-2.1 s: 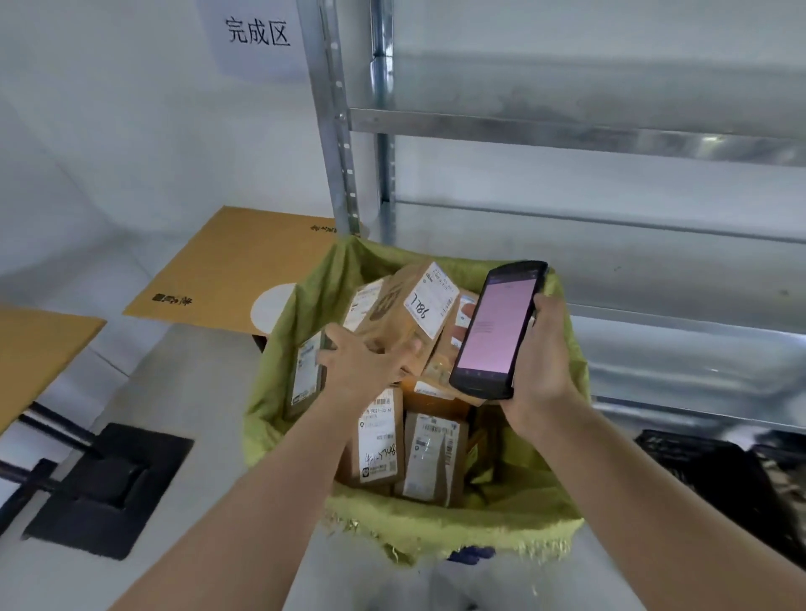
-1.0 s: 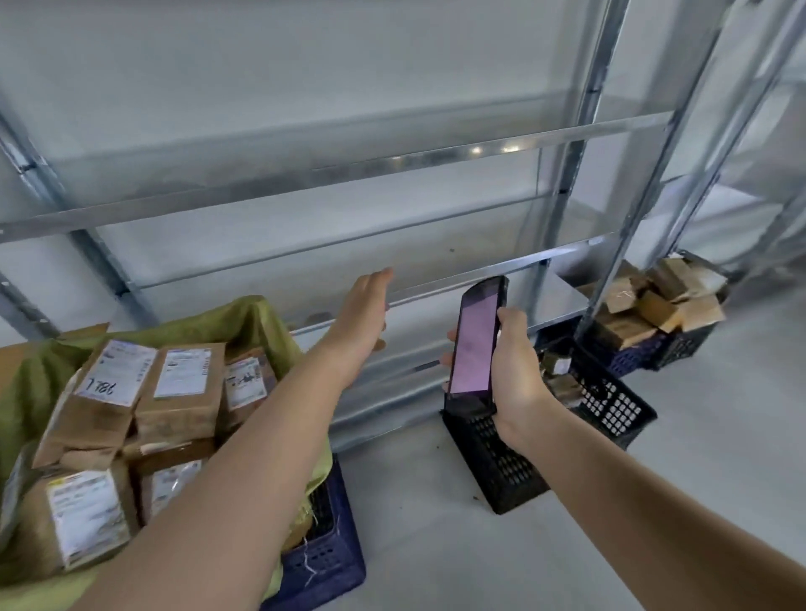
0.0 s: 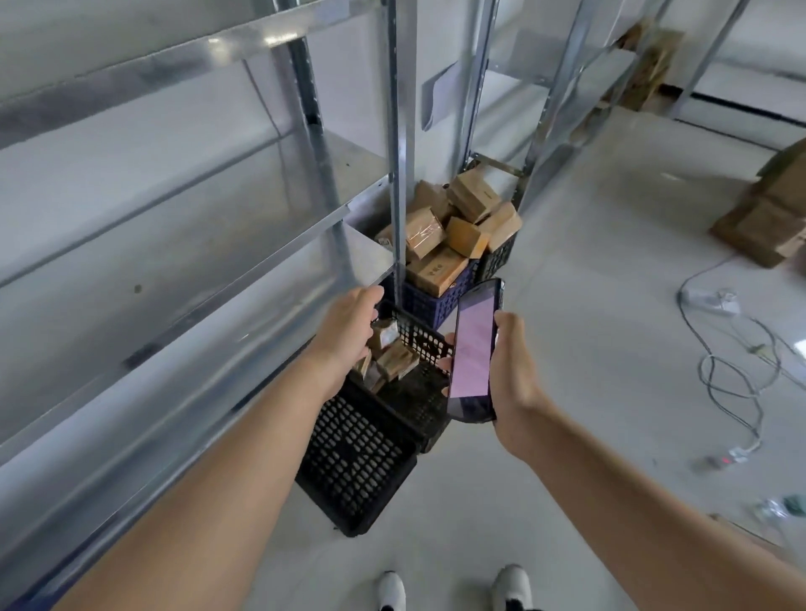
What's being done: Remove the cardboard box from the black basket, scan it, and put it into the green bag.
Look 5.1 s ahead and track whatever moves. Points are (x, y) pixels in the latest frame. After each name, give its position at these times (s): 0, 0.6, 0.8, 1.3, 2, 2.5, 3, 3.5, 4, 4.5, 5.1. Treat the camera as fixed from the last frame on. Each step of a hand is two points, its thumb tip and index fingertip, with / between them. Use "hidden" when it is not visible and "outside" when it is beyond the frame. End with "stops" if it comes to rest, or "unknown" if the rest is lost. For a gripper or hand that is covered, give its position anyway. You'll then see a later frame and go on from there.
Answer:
black handheld scanner: (475, 350) (501, 273) (484, 275) (442, 294) (424, 332) (429, 323) (437, 294) (481, 242) (553, 214) (609, 140) (626, 37)
cardboard box with black Chinese print and teal logo: (394, 360) (394, 360) (394, 360) (394, 360) (396, 356) (399, 343) (404, 311) (434, 263) (499, 225) (536, 125) outside
left hand: (379, 288)/(386, 296) (431, 265)/(439, 268) (417, 277)/(422, 282) (397, 311)/(395, 312) (399, 371)/(384, 349) (401, 341)/(386, 345) (393, 307)/(397, 311) (417, 262)/(423, 267) (477, 236)/(473, 209) (555, 147)/(505, 119) (401, 27)/outside
right hand: (490, 320)/(455, 336) (506, 251)/(485, 277) (486, 255)/(471, 280) (441, 281)/(435, 297) (421, 324)/(421, 333) (429, 314)/(423, 322) (440, 275)/(432, 292) (484, 221)/(472, 244) (563, 186)/(541, 204) (648, 96)/(582, 117) outside

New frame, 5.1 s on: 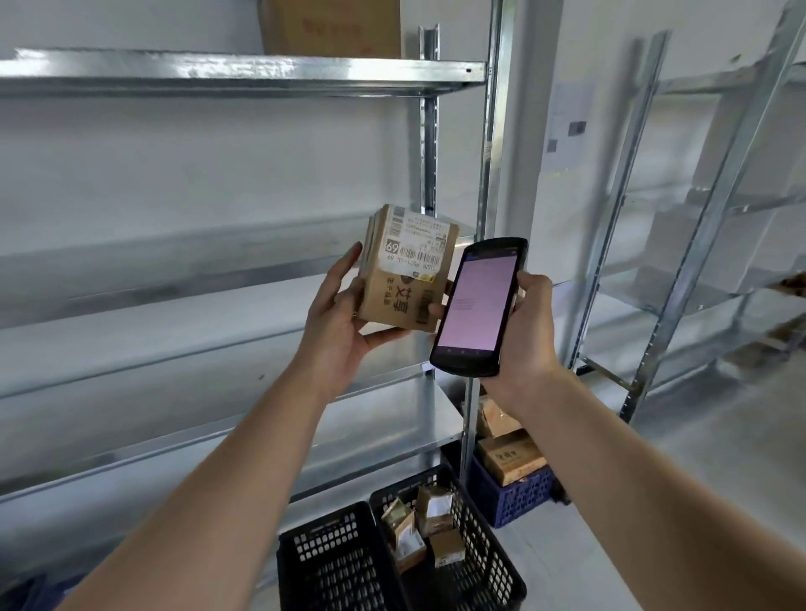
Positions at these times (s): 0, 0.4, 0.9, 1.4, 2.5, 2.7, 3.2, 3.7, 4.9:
black handheld scanner: (479, 306) (505, 280) (541, 287) (544, 304) (576, 284) (572, 255) (493, 263) (26, 383) outside
cardboard box with black Chinese print and teal logo: (405, 268) (415, 233) (434, 188) (436, 188) (440, 173) (446, 176) (389, 208) outside outside
left hand: (363, 284)/(363, 247) (395, 280)/(380, 216) (403, 228)/(400, 170) (410, 229)/(412, 173) (415, 209)/(417, 155) (417, 211)/(417, 156) (354, 253)/(343, 189) outside outside
right hand: (510, 279)/(462, 280) (537, 237)/(481, 248) (560, 224)/(494, 256) (562, 233)/(484, 263) (595, 211)/(511, 238) (606, 198)/(530, 213) (522, 215)/(467, 231) (58, 308)/outside outside

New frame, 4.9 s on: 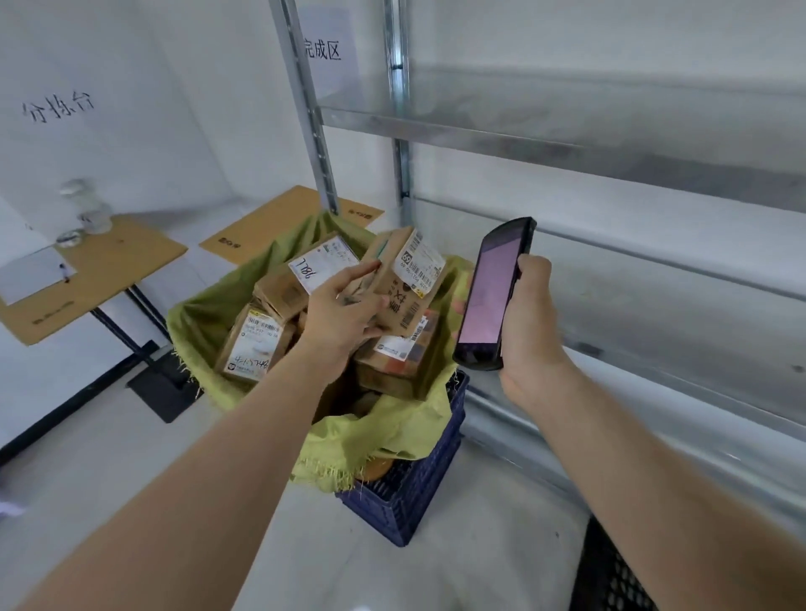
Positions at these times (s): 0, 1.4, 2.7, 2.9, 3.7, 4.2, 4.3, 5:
black handheld scanner: (492, 294) (490, 334) hidden hidden outside outside outside outside
cardboard box with black Chinese print and teal logo: (399, 280) (412, 332) hidden hidden hidden hidden hidden hidden
left hand: (384, 303)/(379, 267) (401, 272)/(413, 284) outside outside outside outside outside outside
right hand: (517, 264)/(477, 280) (513, 306)/(478, 312) unknown

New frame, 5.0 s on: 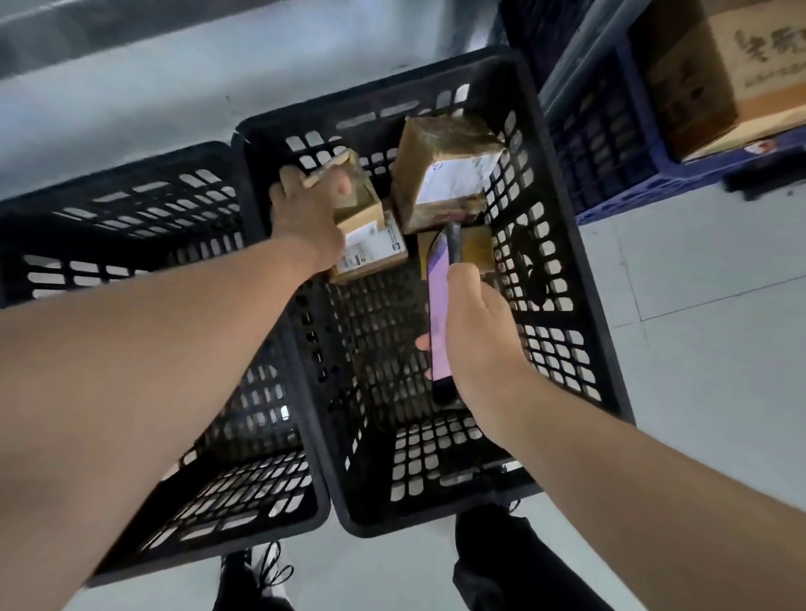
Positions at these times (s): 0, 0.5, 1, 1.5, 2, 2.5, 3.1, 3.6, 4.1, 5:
black handheld scanner: (442, 311) (465, 379) hidden hidden hidden hidden hidden hidden hidden hidden
cardboard box with red-marked white label: (345, 196) (381, 235) outside hidden hidden hidden hidden hidden hidden hidden
left hand: (325, 241)/(344, 195) (353, 252)/(282, 161) unknown
right hand: (460, 270)/(422, 297) (530, 331)/(454, 309) unknown

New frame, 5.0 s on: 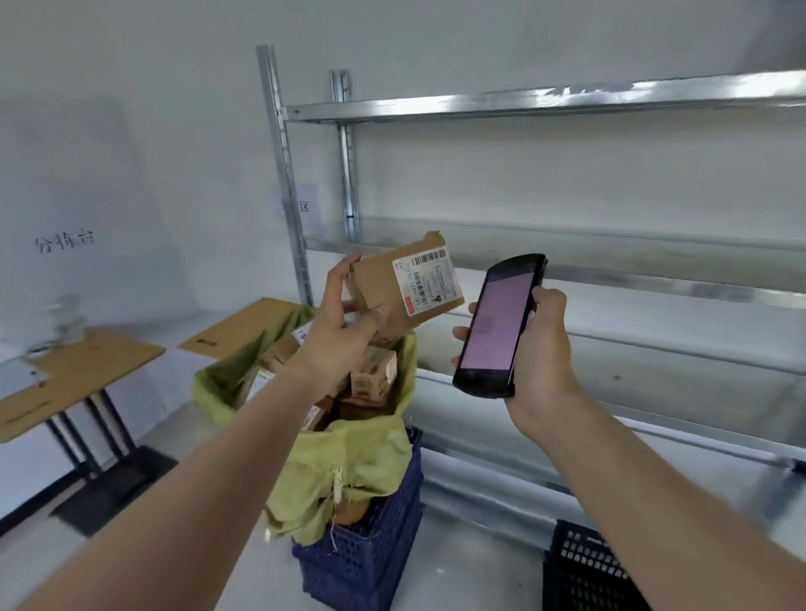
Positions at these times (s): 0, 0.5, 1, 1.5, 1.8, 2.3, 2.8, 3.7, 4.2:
black handheld scanner: (499, 325) (353, 304) (330, 316) (338, 340) (360, 353) (500, 429) (736, 553) outside outside
cardboard box with red-marked white label: (405, 286) (294, 311) (309, 379) (342, 421) (342, 421) (342, 421) hidden hidden hidden
left hand: (386, 306)/(363, 253) (278, 324)/(262, 289) (280, 373)/(282, 342) (301, 360)/(308, 351) (328, 337)/(340, 346) (447, 369)/(464, 377) (660, 449)/(674, 462) outside outside
right hand: (530, 294)/(484, 298) (365, 283)/(342, 296) (341, 301)/(323, 313) (354, 329)/(335, 333) (375, 338)/(358, 344) (521, 411)/(510, 414) (788, 536)/(746, 537) outside outside

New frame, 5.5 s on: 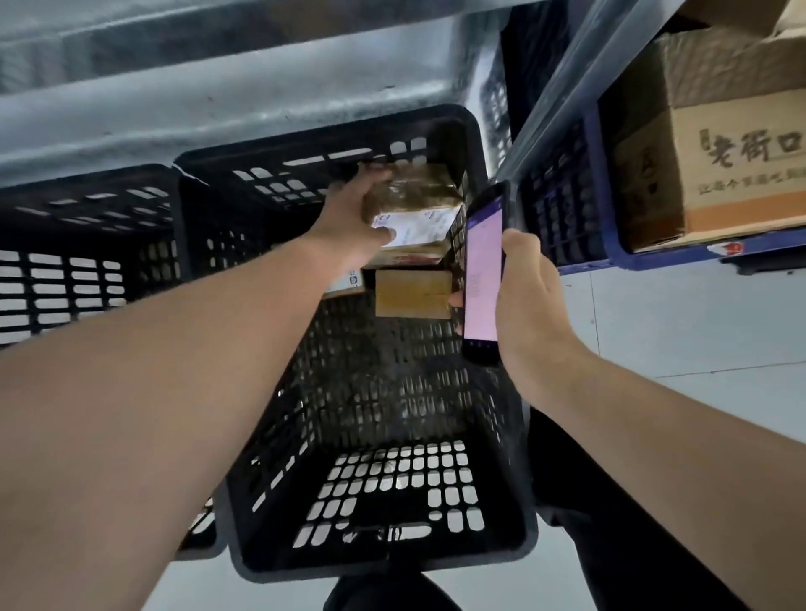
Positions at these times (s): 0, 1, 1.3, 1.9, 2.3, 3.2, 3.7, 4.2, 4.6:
taped cardboard box with large white label: (413, 208) (186, 298) hidden hidden hidden hidden hidden hidden hidden

